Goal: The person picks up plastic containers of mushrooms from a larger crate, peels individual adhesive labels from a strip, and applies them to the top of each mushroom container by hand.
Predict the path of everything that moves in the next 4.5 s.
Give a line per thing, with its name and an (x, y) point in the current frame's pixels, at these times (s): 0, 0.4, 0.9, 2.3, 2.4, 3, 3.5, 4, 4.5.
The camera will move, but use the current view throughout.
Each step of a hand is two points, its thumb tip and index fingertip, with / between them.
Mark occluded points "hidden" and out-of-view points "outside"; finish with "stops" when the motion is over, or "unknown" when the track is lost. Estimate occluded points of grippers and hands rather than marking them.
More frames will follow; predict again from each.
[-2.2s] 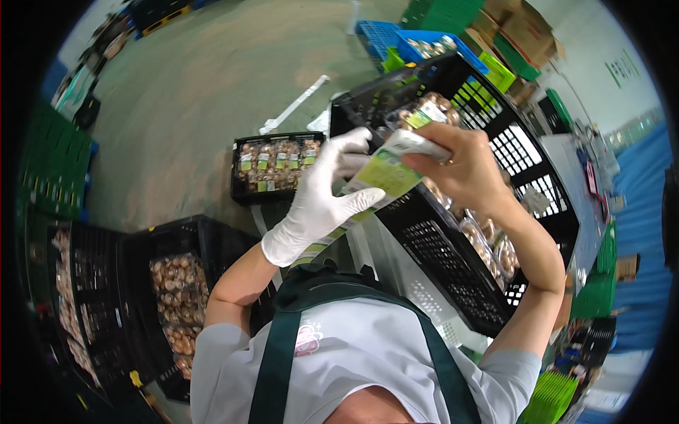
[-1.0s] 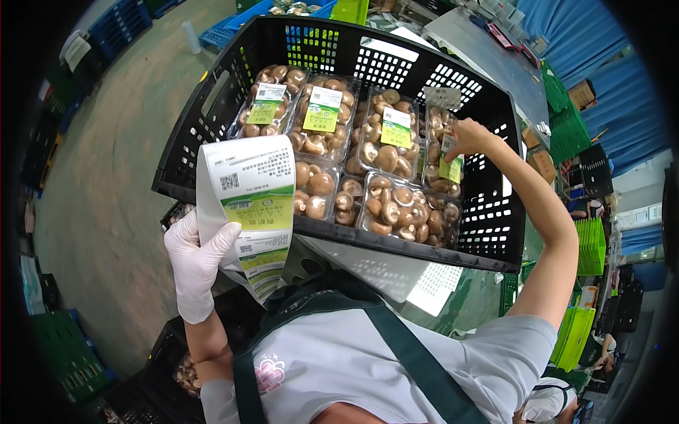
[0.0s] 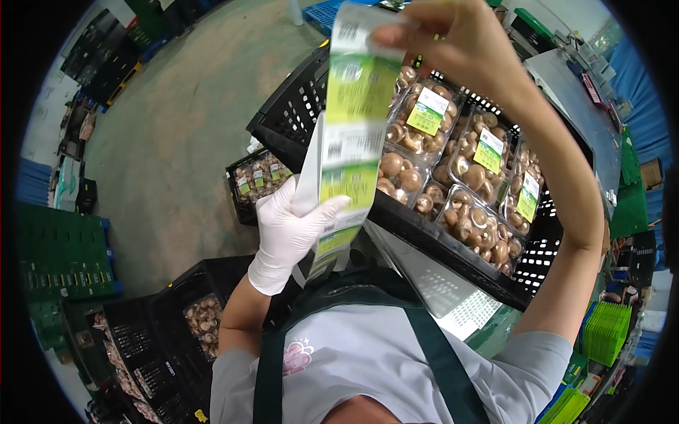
strip of green and white labels: (345, 180) (264, 199) (301, 194) (320, 199) (310, 230) (258, 409) outside (263, 402) (250, 389)
green and white adhesive label: (363, 66) (377, 167) (369, 165) (369, 165) (369, 165) hidden hidden hidden hidden
green and white adhesive label: hidden hidden (305, 181) (479, 234) (479, 234) hidden hidden hidden hidden
green and white adhesive label: hidden hidden hidden hidden hidden (253, 402) (214, 367) (222, 338) (225, 334)
left hand: (334, 198)/(319, 173) (255, 200)/(261, 189) (288, 189)/(286, 167) (306, 218)/(299, 210) (294, 250)/(286, 240) (254, 400)/(254, 400) outside (272, 405)/(272, 404) (250, 389)/(246, 393)
right hand: (379, 56)/(388, 45) (374, 165)/(371, 138) (327, 151)/(324, 141) (422, 171)/(427, 144) (338, 217)/(333, 173) (239, 406)/(235, 401) (211, 362)/(201, 355) (219, 336)/(207, 334) (242, 382)/(242, 380)

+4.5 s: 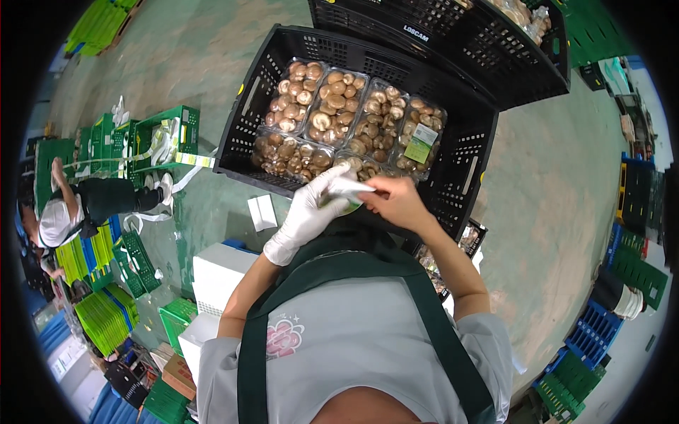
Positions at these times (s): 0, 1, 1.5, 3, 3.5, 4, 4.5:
strip of green and white labels: (345, 193) (332, 212) (322, 249) (285, 217) (266, 212) (236, 210) (263, 209)
green and white adhesive label: (350, 188) (386, 130) stops
green and white adhesive label: hidden (352, 195) (369, 140) (337, 116) stops
green and white adhesive label: hidden hidden hidden (310, 199) (297, 159) (296, 108) (291, 100)
left hand: (345, 197)/(343, 173) (318, 207)/(319, 208) (324, 227)/(317, 227) (283, 225)/(273, 205) (265, 216)/(263, 211) (235, 231)/(236, 227) (263, 209)/(256, 184)
right hand: (363, 194)/(365, 192) (364, 169)/(362, 159) (358, 152)/(358, 155) (296, 200)/(304, 199) (277, 150)/(283, 153) (283, 108)/(297, 84) (271, 207)/(282, 201)

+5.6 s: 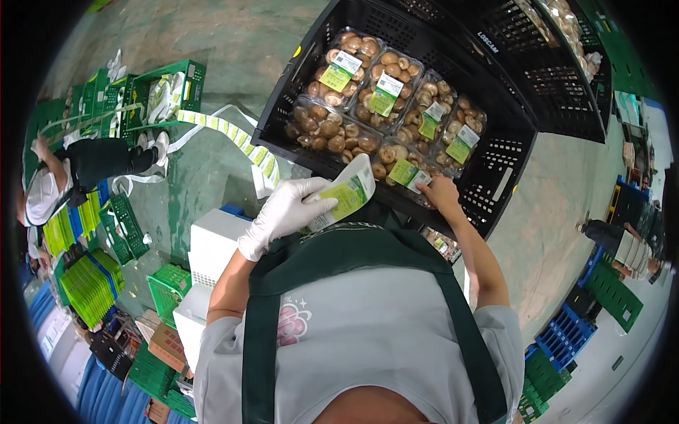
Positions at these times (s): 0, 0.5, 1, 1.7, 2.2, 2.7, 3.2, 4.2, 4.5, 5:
strip of green and white labels: (345, 196) (336, 206) (243, 212) (265, 171) (312, 155) (363, 144) (389, 135) (321, 103) (317, 117) (315, 129)
green and white adhesive label: hidden (348, 202) (355, 146) (334, 134) stops
clear plastic mushroom container: (462, 137) (462, 137) (462, 137) (462, 137) (462, 137) (462, 137) (462, 137) (462, 137) (464, 130) (478, 132)
left hand: (331, 206)/(331, 194) (336, 202)/(330, 193) (230, 227)/(229, 212) (244, 183)/(249, 170) (288, 148)/(293, 146) (330, 135)/(327, 141) (353, 120)/(354, 127) (371, 53)/(353, 42) (362, 53)/(332, 42) (367, 57)/(344, 55)
right hand: (419, 181)/(434, 186) (364, 209)/(371, 204) (368, 149)/(371, 159) (342, 145)/(357, 150) (341, 171)/(351, 169) (405, 144)/(426, 156) (429, 132)/(450, 142) (448, 106)/(456, 97) (474, 128)/(491, 140) (486, 134)/(494, 137)

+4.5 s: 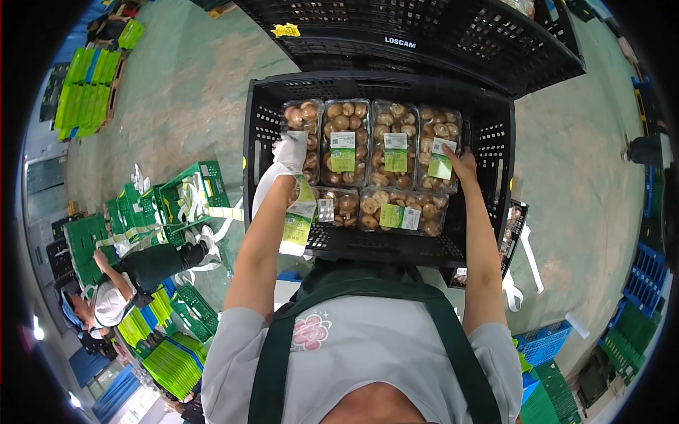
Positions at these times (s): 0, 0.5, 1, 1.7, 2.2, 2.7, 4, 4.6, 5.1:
strip of green and white labels: (297, 207) (299, 218) (297, 222) (282, 212) (270, 219) (302, 205) outside (502, 409) (520, 408)
green and white adhesive label: (441, 159) (441, 171) (392, 159) (388, 163) (440, 175) (461, 202) outside outside outside
green and white adhesive label: (298, 141) (298, 141) (307, 153) (305, 162) (346, 160) (349, 149) outside outside outside
clear plastic mushroom container: (439, 148) (443, 151) (398, 152) (395, 151) (449, 162) (465, 188) outside outside outside
clear plastic mushroom container: (394, 144) (394, 144) hidden hidden (430, 144) (454, 160) outside outside outside
clear plastic mushroom container: (302, 136) (306, 142) (309, 143) (306, 142) (343, 151) (347, 141) outside outside outside
clear plastic mushroom container: (345, 143) (345, 143) (345, 143) (345, 143) (356, 156) (358, 151) outside (438, 420) outside
left hand: (307, 134)/(280, 135) (310, 136)/(295, 142) (295, 140)/(292, 144) (309, 154)/(285, 136) (338, 144)/(331, 148) (337, 138)/(339, 138) outside outside outside
right hand: (441, 147)/(470, 145) (443, 156)/(459, 150) (403, 148)/(417, 149) (406, 151)/(411, 149) (459, 166)/(460, 158) (481, 204)/(476, 191) outside outside outside

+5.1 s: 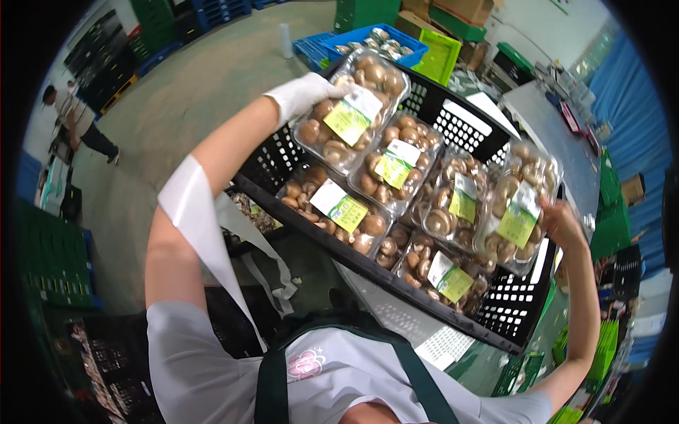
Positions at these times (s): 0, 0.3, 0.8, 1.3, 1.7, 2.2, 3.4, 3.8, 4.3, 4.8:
strip of green and white labels: (196, 217) (268, 208) (184, 353) outside outside outside outside (178, 317) (270, 237) (210, 396)
green and white adhesive label: (353, 113) (359, 143) (340, 179) stops
green and white adhesive label: (221, 385) (221, 385) (221, 385) (221, 385) (223, 382) (228, 376) (255, 274) (467, 281) hidden hidden
green and white adhesive label: (254, 423) (254, 423) (254, 423) (254, 423) outside hidden (120, 391) (302, 231) hidden hidden
clear plastic mushroom container: (518, 209) (507, 231) hidden hidden hidden hidden hidden hidden hidden hidden
clear plastic mushroom container: (351, 110) (357, 142) (340, 185) stops
clear plastic mushroom container: (248, 421) (248, 421) (248, 421) (248, 421) outside outside (101, 363) (320, 236) (369, 248) hidden
clear plastic mushroom container: (222, 385) (222, 385) (222, 385) (222, 385) (223, 386) (228, 381) (229, 272) (461, 279) (464, 297) hidden
left hand: (353, 92)/(347, 100) (361, 134)/(354, 134) (195, 210)/(196, 195) (211, 404)/(202, 405) (247, 405)/(237, 404) (250, 416)/(239, 411) (103, 326)/(79, 311) (357, 207)/(392, 194) (381, 260)/(387, 242) (224, 324)/(224, 310)
right hand: (540, 197)/(539, 210) (524, 235)/(533, 227) (364, 230)/(370, 210) (206, 365)/(185, 359) (233, 370)/(210, 367) (226, 363)/(208, 364) (331, 295)/(333, 233) (496, 307)/(506, 275) (479, 333)/(484, 313) (475, 322)/(476, 301)

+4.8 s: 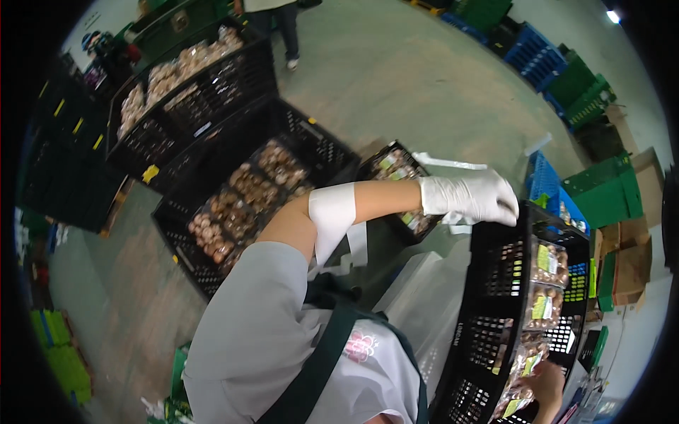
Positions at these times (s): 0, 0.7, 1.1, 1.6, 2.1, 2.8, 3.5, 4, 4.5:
strip of green and white labels: (332, 215) (222, 220) (214, 213) (302, 152) (289, 195) (259, 228) (279, 245) (265, 249) (264, 256)
green and white adhesive label: hidden hidden hidden hidden hidden (261, 172) (281, 175) (264, 182) (264, 182)
left hand: (509, 229)/(513, 224) (340, 122)/(343, 122) (315, 118)/(316, 120) (291, 160)/(311, 167) (292, 212)/(283, 192) (266, 230)/(250, 226) (276, 248)/(273, 248) (257, 238)/(252, 239) (254, 245)/(245, 251)
right hand: (521, 385)/(533, 375) (238, 254)/(235, 249) (235, 254)/(239, 244) (312, 114)/(309, 114) (299, 157)/(299, 146) (260, 161)/(262, 162) (274, 171)/(273, 159) (265, 233)/(266, 229) (263, 247)/(260, 246)

